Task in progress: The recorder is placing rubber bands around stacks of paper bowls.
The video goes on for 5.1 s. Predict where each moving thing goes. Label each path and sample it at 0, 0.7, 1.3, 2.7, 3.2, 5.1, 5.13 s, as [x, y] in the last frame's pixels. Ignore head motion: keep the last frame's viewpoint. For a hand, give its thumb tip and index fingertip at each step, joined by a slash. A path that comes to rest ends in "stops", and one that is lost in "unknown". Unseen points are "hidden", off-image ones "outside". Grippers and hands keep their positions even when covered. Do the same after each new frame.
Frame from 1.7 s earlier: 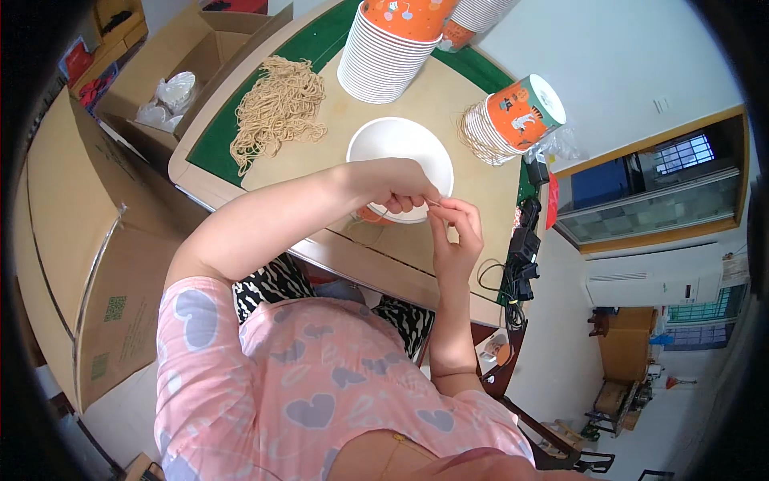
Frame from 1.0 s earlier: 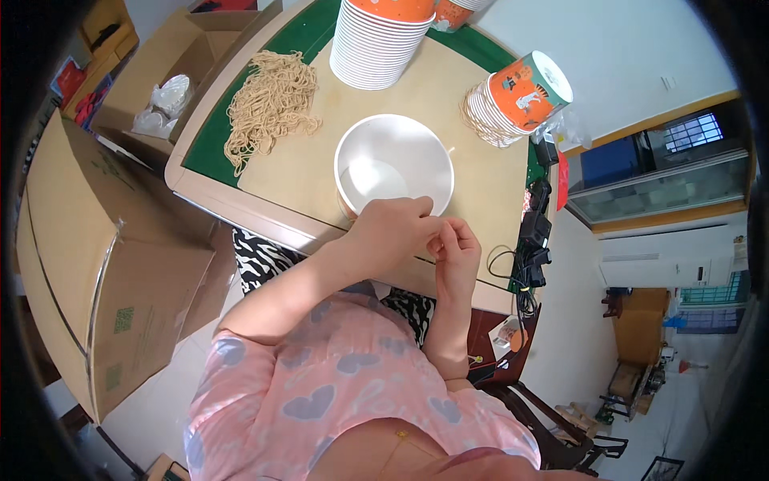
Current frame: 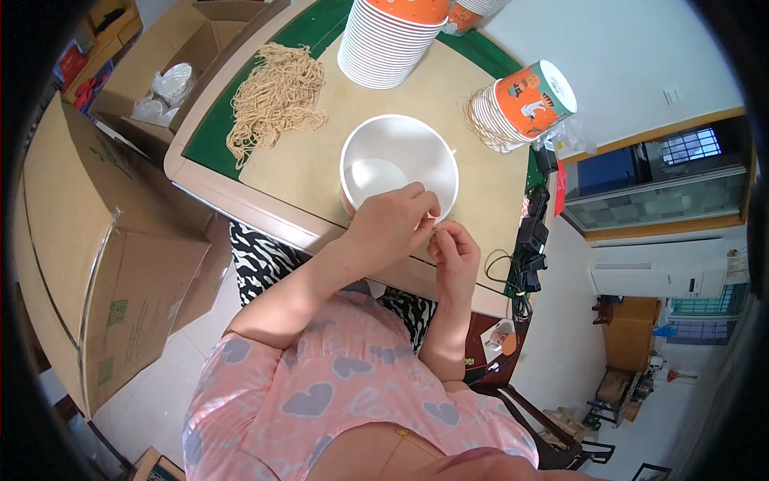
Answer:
orange and white paper bowl: [398, 172] [395, 171] [392, 168] [398, 178] [399, 177] [427, 174] [426, 171]
piece of tan twine: hidden hidden [429, 208] [421, 206] [420, 205] [429, 175] [428, 172]
left hand: [430, 223]/[426, 218] [433, 229]/[427, 221] [424, 211]/[421, 204] [415, 205]/[419, 197] [420, 199]/[415, 196] [384, 216]/[387, 210] [388, 220]/[390, 213]
right hand: [440, 230]/[434, 227] [440, 226]/[434, 221] [423, 223]/[434, 202] [425, 214]/[427, 211] [423, 213]/[425, 210] [473, 146]/[475, 143] [470, 140]/[472, 136]

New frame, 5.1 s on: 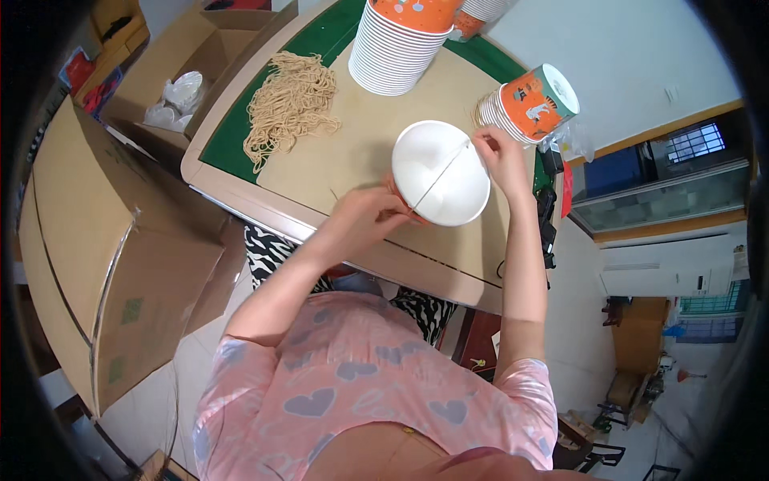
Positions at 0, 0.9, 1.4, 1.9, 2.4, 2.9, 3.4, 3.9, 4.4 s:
orange and white paper bowl: [437, 174] [434, 170] [431, 157] [430, 156] [429, 158] [427, 167] stops
piece of tan twine: [440, 176] [440, 179] [437, 171] [418, 172] [432, 184] [430, 190] [427, 185] [422, 190] [421, 189]
left hand: [402, 220]/[405, 214] [417, 233]/[421, 230] [424, 234]/[428, 233] [397, 222]/[395, 219] [406, 203]/[422, 189] [414, 253]/[417, 246] [418, 252]/[424, 247] [425, 229]/[415, 238] [432, 242]/[421, 253]
right hand: [478, 145]/[480, 141] [414, 240]/[415, 228] [416, 242]/[413, 229] [455, 222]/[450, 212] [439, 238]/[453, 217] [450, 260]/[459, 247] [424, 258]/[438, 230] [435, 250]/[437, 247] [437, 249]/[438, 243]

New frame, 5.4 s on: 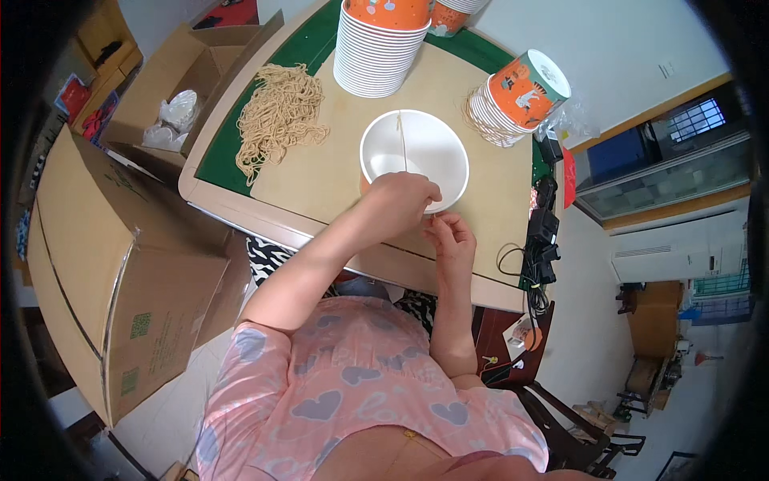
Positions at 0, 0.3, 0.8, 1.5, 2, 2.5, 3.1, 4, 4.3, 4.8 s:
piece of tan twine: [405, 156] [400, 157] [402, 155] [401, 137] [394, 141] [391, 145] [384, 172] [368, 164] stops
left hand: [425, 201]/[432, 197] [423, 209]/[432, 202] [429, 203]/[431, 200] [441, 177]/[441, 174] [438, 198]/[435, 194] [440, 204]/[437, 192] [435, 234]/[435, 227] [427, 201]/[430, 211] [435, 202]/[440, 203] [435, 207]/[438, 202]
right hand: [437, 219]/[436, 219] [437, 217]/[434, 216] [437, 213]/[434, 213] [449, 201]/[451, 196] [451, 195]/[451, 193] [451, 197]/[450, 193] [446, 199]/[447, 197] [454, 190]/[451, 190] [454, 193]/[450, 193] [452, 198]/[450, 196]

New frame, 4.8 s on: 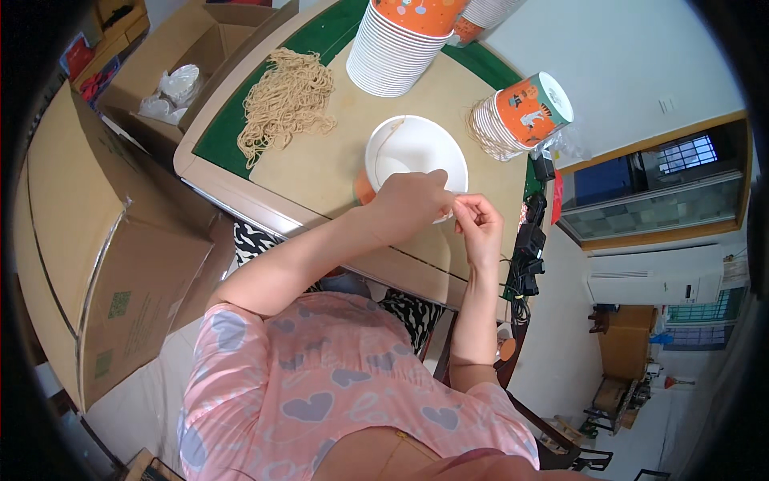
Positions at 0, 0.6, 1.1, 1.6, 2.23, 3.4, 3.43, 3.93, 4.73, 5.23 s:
orange and white paper bowl: [413, 170] [416, 174] [402, 173] [401, 175] [401, 176] [397, 180] stops
piece of tan twine: [376, 164] [385, 158] [368, 162] [364, 163] [367, 165] [358, 167] [358, 167] [356, 166] [351, 169] [356, 165]
left hand: [437, 211]/[441, 206] [440, 216]/[432, 216] [437, 211]/[430, 217] [441, 210]/[431, 218] [443, 213]/[437, 220] [431, 215]/[431, 215] [431, 216]/[431, 215] [422, 211]/[419, 207] [424, 207]/[421, 203] [416, 203]/[414, 199]
right hand: [453, 204]/[452, 202] [449, 214]/[448, 210] [441, 218]/[446, 211] [444, 220]/[447, 217] [447, 224]/[449, 214] [439, 219]/[444, 217] [439, 219]/[444, 217] [429, 221]/[438, 211] [427, 214]/[431, 209] [424, 214]/[427, 212]

